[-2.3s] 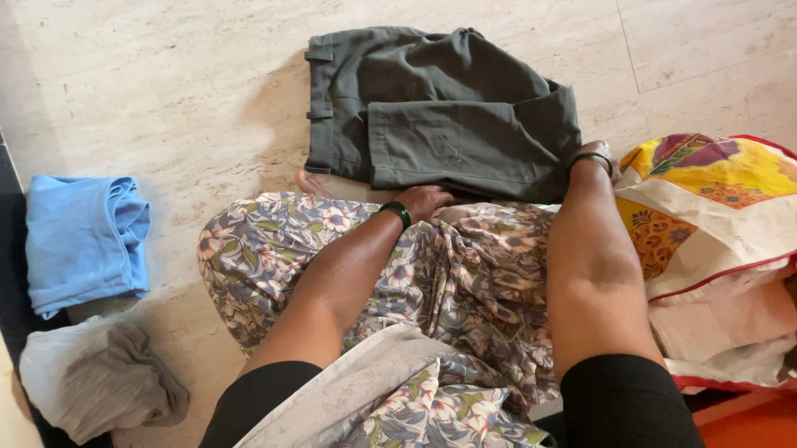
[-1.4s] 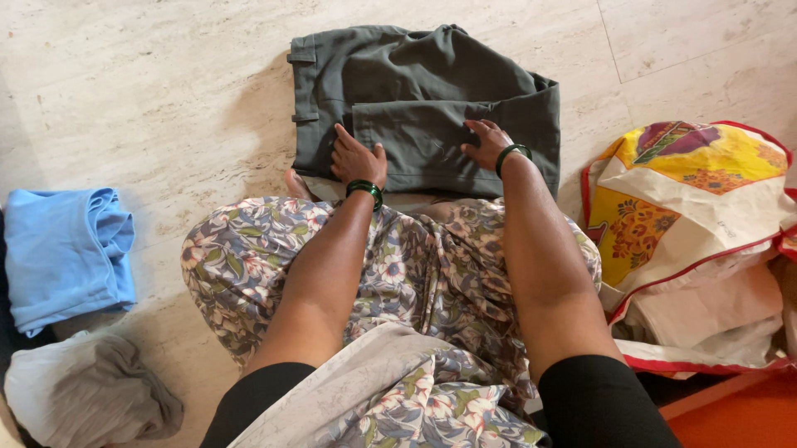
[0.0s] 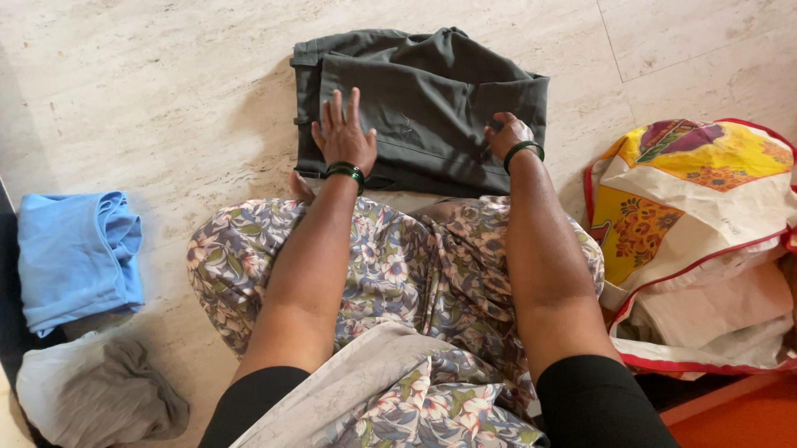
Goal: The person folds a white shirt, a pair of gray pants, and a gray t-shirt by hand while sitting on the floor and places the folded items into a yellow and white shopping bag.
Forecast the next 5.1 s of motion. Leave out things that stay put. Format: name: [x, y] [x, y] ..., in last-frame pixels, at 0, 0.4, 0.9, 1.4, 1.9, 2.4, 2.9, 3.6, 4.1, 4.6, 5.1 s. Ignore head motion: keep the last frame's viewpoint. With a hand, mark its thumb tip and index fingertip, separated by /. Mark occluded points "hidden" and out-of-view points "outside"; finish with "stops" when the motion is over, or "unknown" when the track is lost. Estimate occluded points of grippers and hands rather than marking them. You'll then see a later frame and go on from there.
dark gray pants: [420, 112] [418, 108] [417, 105] [415, 98] [411, 98] [422, 103] [415, 98] [413, 94] [417, 97] [410, 99] [410, 98]
left hand: [369, 133]/[352, 91] [383, 148]/[374, 115] [412, 137]/[412, 102] [403, 124]/[395, 92] [400, 131]/[391, 96] [400, 162]/[366, 116] [404, 186]/[392, 126] stops
right hand: [486, 131]/[499, 115] [457, 143]/[461, 108] [451, 128]/[463, 93] [472, 90]/[501, 65] [455, 118]/[479, 80] [496, 151]/[508, 118] [411, 148]/[396, 124] [450, 121]/[448, 101] [407, 118]/[410, 116] [534, 79]/[540, 81] [618, 117]/[621, 117]

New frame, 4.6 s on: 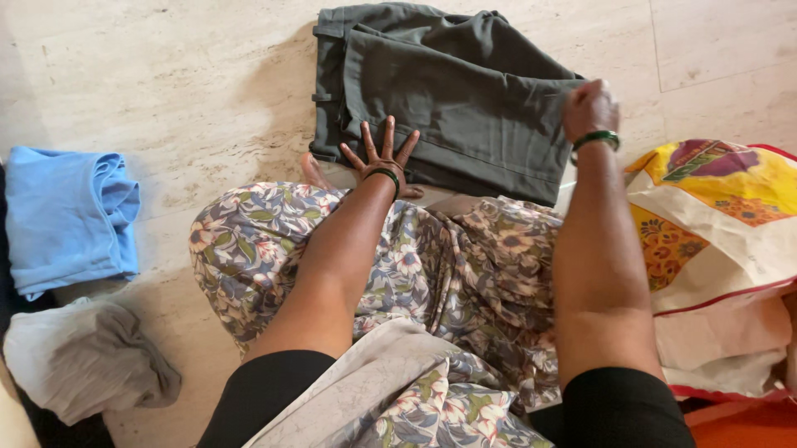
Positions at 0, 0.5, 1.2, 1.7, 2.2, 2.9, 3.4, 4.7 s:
dark gray pants: [442, 102] [442, 101] [446, 101] [449, 99] [470, 107] [456, 111] [455, 113] [453, 105]
left hand: [423, 197]/[415, 131] [423, 198]/[416, 128] [425, 199]/[417, 131] [425, 199]/[420, 132] [450, 158]/[447, 125] [442, 110]/[445, 75] [415, 100]/[407, 64] [422, 182]/[428, 143]
right hand: [576, 93]/[582, 96] [657, 145]/[659, 145] [553, 163]/[563, 170] [564, 155]/[582, 152] [534, 155]/[561, 107] [475, 129]/[494, 89] [539, 120]/[581, 101] [564, 127]/[586, 114]

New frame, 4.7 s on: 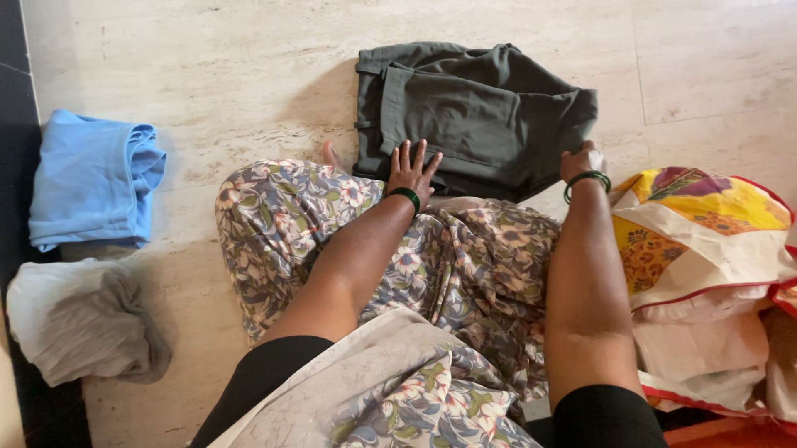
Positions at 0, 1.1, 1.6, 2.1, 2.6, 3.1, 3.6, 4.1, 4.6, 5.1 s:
dark gray pants: [467, 122] [435, 108] [419, 112] [419, 112] [429, 120] [440, 114] [474, 93] [450, 122] [491, 135] [575, 238]
left hand: [433, 188]/[442, 152] [405, 93]/[407, 90] [377, 131]/[353, 109] [375, 134]/[347, 117] [400, 145]/[374, 141] [414, 125]/[393, 125] [476, 139]/[490, 87] [469, 212]/[462, 157] [453, 134]/[428, 99] [519, 184]/[531, 173]
right hand: [563, 152]/[583, 143] [513, 121]/[512, 114] [435, 173]/[438, 137] [423, 206]/[419, 167] [466, 163]/[464, 152] [458, 165]/[461, 141] [536, 130]/[492, 108] [466, 146]/[482, 146] [510, 135]/[519, 122] [640, 260]/[618, 240]

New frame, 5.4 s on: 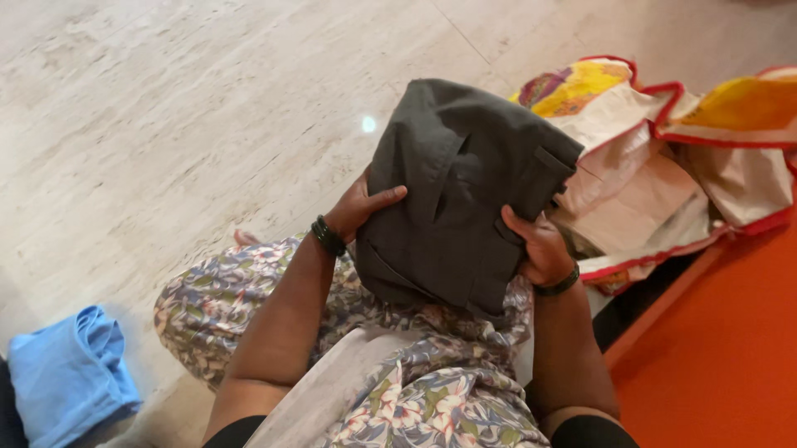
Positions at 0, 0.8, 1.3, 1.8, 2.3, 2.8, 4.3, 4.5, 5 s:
dark gray pants: [461, 193] [738, 253] [601, 202] [599, 218] [613, 213] [600, 212] stops
yellow and white shopping bag: [648, 168] [600, 158] [595, 163] [601, 162] [602, 163] [607, 159] [557, 160] stops
left hand: [401, 189]/[397, 156] [546, 215]/[557, 187] [520, 199]/[531, 165] [525, 193]/[572, 155] [540, 180]/[550, 152] [543, 201]/[564, 167] [346, 214]/[344, 194] [290, 220]/[287, 206] [123, 415]/[62, 440]
right hand: [512, 208]/[505, 187] [776, 269]/outside [620, 242]/[640, 257] [627, 251]/[680, 247] [575, 173]/[607, 157] [598, 154]/[619, 144] [556, 161]/[575, 138] [392, 167]/[388, 146] [348, 226]/[338, 214]

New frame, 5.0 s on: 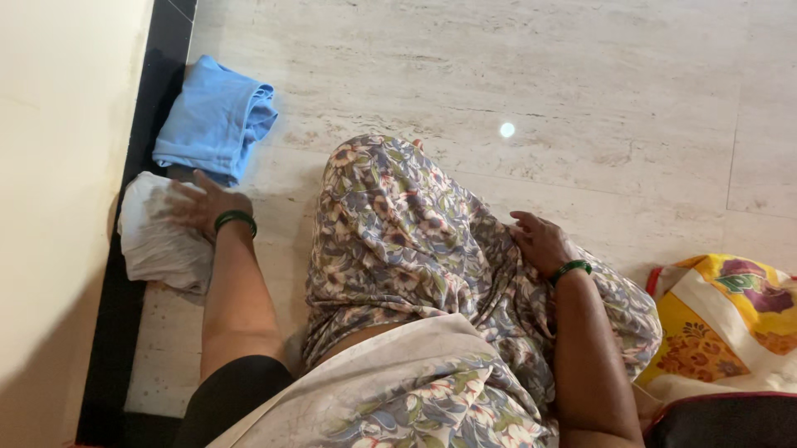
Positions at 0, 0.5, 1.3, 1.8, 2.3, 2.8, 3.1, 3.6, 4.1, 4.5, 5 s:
light gray t-shirt: [168, 234] [186, 220] [500, 136] [547, 189] [533, 185] [547, 185] [536, 191] [521, 191] [479, 138] [472, 135] [510, 139]
left hand: [238, 190]/[194, 167] [203, 208]/[173, 203] [470, 114]/[472, 93] [503, 165]/[498, 143] [508, 174]/[521, 154] [510, 145]/[506, 135] [502, 178]/[506, 163] [504, 193]/[514, 167] [471, 136]/[440, 101] [487, 203]/[489, 179] [498, 179]/[514, 135]
right hand: [514, 231]/[514, 214] [513, 234]/[512, 217] [517, 220]/[562, 177] [598, 198]/[595, 194] [572, 181]/[566, 174] [631, 184]/[624, 185] [598, 193]/[588, 193] [561, 206]/[541, 190] [512, 213]/[535, 182] [502, 229]/[498, 216] [628, 227]/[636, 171]

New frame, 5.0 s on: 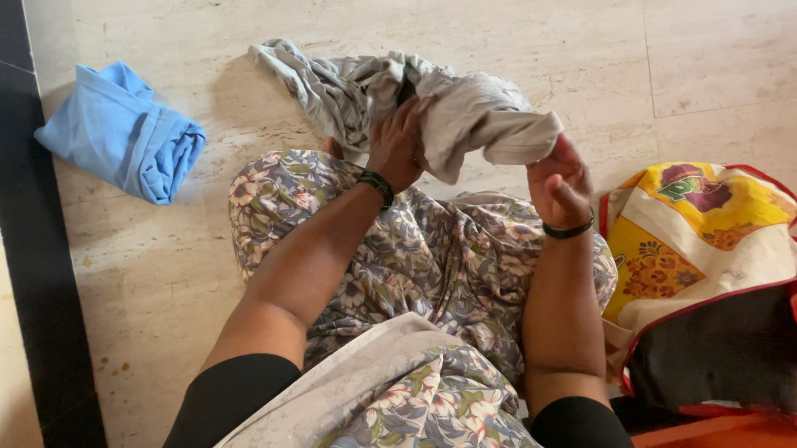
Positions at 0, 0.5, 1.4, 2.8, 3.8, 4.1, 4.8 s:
light gray t-shirt: [417, 109] [453, 115] [407, 121] [396, 116] [399, 119] [431, 126] [459, 153]
left hand: [421, 152]/[424, 103] [375, 100]/[374, 82] [432, 153]/[441, 139] [449, 168]/[453, 160] [440, 142]/[429, 96] [369, 88]/[350, 59] [231, 56]/[214, 6]
right hand: [547, 177]/[544, 116] [601, 144]/[615, 139] [489, 155]/[475, 132] [487, 134]/[487, 134] [480, 145]/[478, 150] [610, 138]/[612, 135] [780, 208]/[784, 204]

